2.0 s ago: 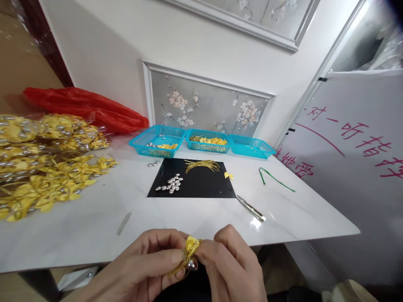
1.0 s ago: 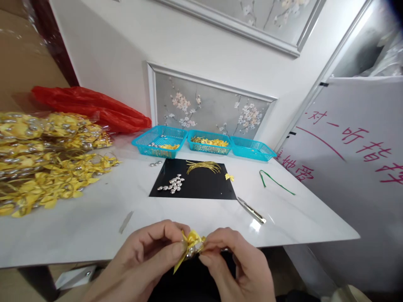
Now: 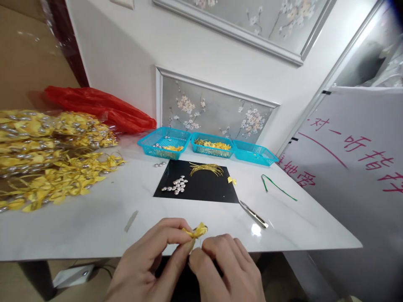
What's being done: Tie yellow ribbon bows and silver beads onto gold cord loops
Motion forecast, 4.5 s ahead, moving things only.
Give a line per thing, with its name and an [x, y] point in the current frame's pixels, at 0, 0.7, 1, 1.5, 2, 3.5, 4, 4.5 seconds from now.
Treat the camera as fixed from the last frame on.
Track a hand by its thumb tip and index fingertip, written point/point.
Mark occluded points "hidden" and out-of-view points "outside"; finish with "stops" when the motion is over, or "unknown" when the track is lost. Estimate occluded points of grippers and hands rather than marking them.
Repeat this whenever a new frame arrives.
yellow ribbon bow with silver bead and gold cord loop: [196, 234] [195, 233] [195, 231] [194, 228] [195, 225] [195, 258] [194, 261] [201, 240]
left hand: [187, 241]/[191, 248] [193, 236]/[195, 245] [197, 231]/[197, 247] [194, 229]/[195, 242] [194, 227]/[196, 242] [206, 232]/[206, 246] unknown

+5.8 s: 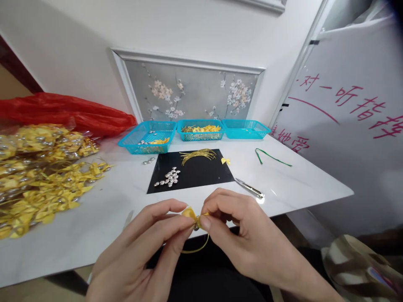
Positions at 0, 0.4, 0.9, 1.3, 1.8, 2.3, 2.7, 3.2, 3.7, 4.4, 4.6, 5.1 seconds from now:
yellow ribbon bow with silver bead and gold cord loop: [196, 221] [197, 220] [196, 218] [194, 217] [192, 217] [193, 216] [191, 218] [192, 218] [190, 213] [186, 216] [188, 215] [189, 213]
left hand: [183, 228]/[196, 224] [183, 228]/[196, 226] [189, 217]/[191, 223] [186, 218]/[187, 222] [188, 223]/[188, 216] [183, 220]/[191, 216] [179, 223]/[189, 219] [183, 219]/[191, 218] [181, 213]/[183, 215] [180, 212]/[187, 218] [185, 215]/[186, 223] [184, 212]/[185, 215]
right hand: [205, 221]/[211, 236] [206, 218]/[213, 232] [208, 209]/[207, 223] [199, 217]/[205, 227] [199, 216]/[201, 225] [202, 214]/[199, 220] [201, 213]/[200, 223] [204, 211]/[200, 223] [218, 193]/[197, 197] [206, 224]/[179, 235] [215, 217]/[193, 222] [215, 222]/[197, 213]

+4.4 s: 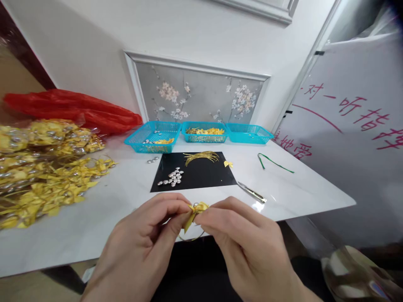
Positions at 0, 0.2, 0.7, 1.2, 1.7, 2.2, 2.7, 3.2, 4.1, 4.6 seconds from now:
left hand: [187, 209]/[194, 215] [192, 212]/[192, 221] [191, 210]/[191, 213] [192, 211]/[192, 216] [195, 209]/[193, 218] [191, 206]/[190, 216] [196, 208]/[195, 217] [196, 209]/[194, 219] [199, 219]/[197, 226] [195, 218]/[194, 232]
right hand: [214, 222]/[189, 230] [221, 216]/[200, 219] [221, 221]/[203, 211] [221, 222]/[204, 215] [223, 220]/[204, 216] [218, 219]/[202, 214] [221, 214]/[201, 214] [223, 209]/[203, 210] [214, 210]/[197, 216] [211, 219]/[194, 222]

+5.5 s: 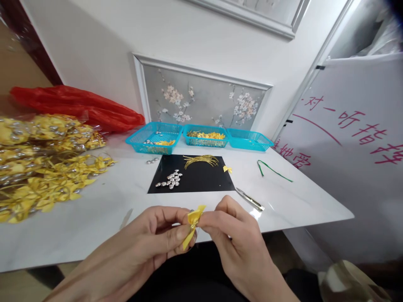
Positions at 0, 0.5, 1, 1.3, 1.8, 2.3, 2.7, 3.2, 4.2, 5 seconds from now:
yellow ribbon bow with silver bead and gold cord loop: [193, 224] [193, 224] [192, 227] [193, 224] [195, 218] [196, 213] [195, 212] [196, 213] [193, 215] [196, 213]
left hand: [197, 230]/[197, 231] [196, 228]/[198, 232] [196, 232]/[198, 238] [196, 225]/[198, 232] [192, 220]/[191, 237] [189, 221]/[193, 223] [191, 219]/[185, 233] [194, 220]/[195, 216] [190, 234]/[190, 224] [199, 216]/[190, 229]
right hand: [210, 221]/[189, 227] [212, 222]/[188, 227] [214, 221]/[187, 227] [217, 221]/[188, 226] [215, 218]/[191, 222] [212, 222]/[192, 222] [214, 219]/[198, 226] [219, 215]/[193, 216] [218, 218]/[192, 218] [223, 209]/[211, 207]

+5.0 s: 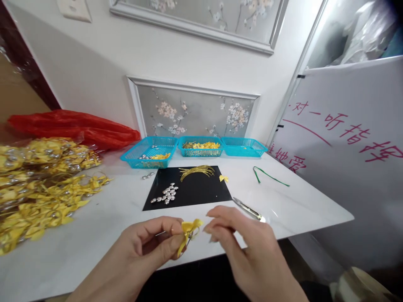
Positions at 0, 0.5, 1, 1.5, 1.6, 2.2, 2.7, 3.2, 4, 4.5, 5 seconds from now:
yellow ribbon bow with silver bead and gold cord loop: [188, 232] [193, 231] [187, 232] [189, 235] [188, 237] [195, 239] [191, 242] [192, 244] [197, 241] [186, 233] [190, 234]
left hand: [191, 234]/[183, 250] [191, 231]/[191, 242] [191, 231]/[193, 243] [188, 231]/[193, 247] [187, 233]/[190, 252] [192, 238]/[191, 254] [175, 242]/[171, 228] [178, 245]/[189, 248] [185, 238]/[200, 241] [178, 236]/[185, 240] [173, 242]/[184, 244]
right hand: [215, 226]/[202, 225] [199, 223]/[197, 238] [199, 226]/[191, 235] [207, 216]/[203, 232] [206, 213]/[203, 227] [204, 232]/[205, 243] [199, 236]/[203, 250] [194, 238]/[199, 256] [190, 205]/[176, 188] [203, 220]/[195, 232] [197, 224]/[192, 232]

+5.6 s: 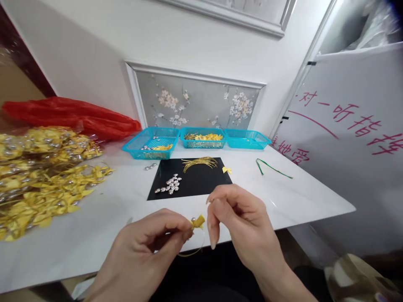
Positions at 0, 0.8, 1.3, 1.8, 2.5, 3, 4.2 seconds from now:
left hand: [188, 228]/[193, 240] [190, 225]/[198, 240] [197, 228]/[198, 241] [192, 229]/[198, 244] [194, 225]/[196, 235] [193, 225]/[199, 238] [199, 235]/[195, 250]
right hand: [211, 200]/[209, 206] [176, 280]/[169, 292] [190, 241]/[179, 259] [207, 225]/[195, 230] [207, 218]/[200, 226] [209, 201]/[206, 213] unknown

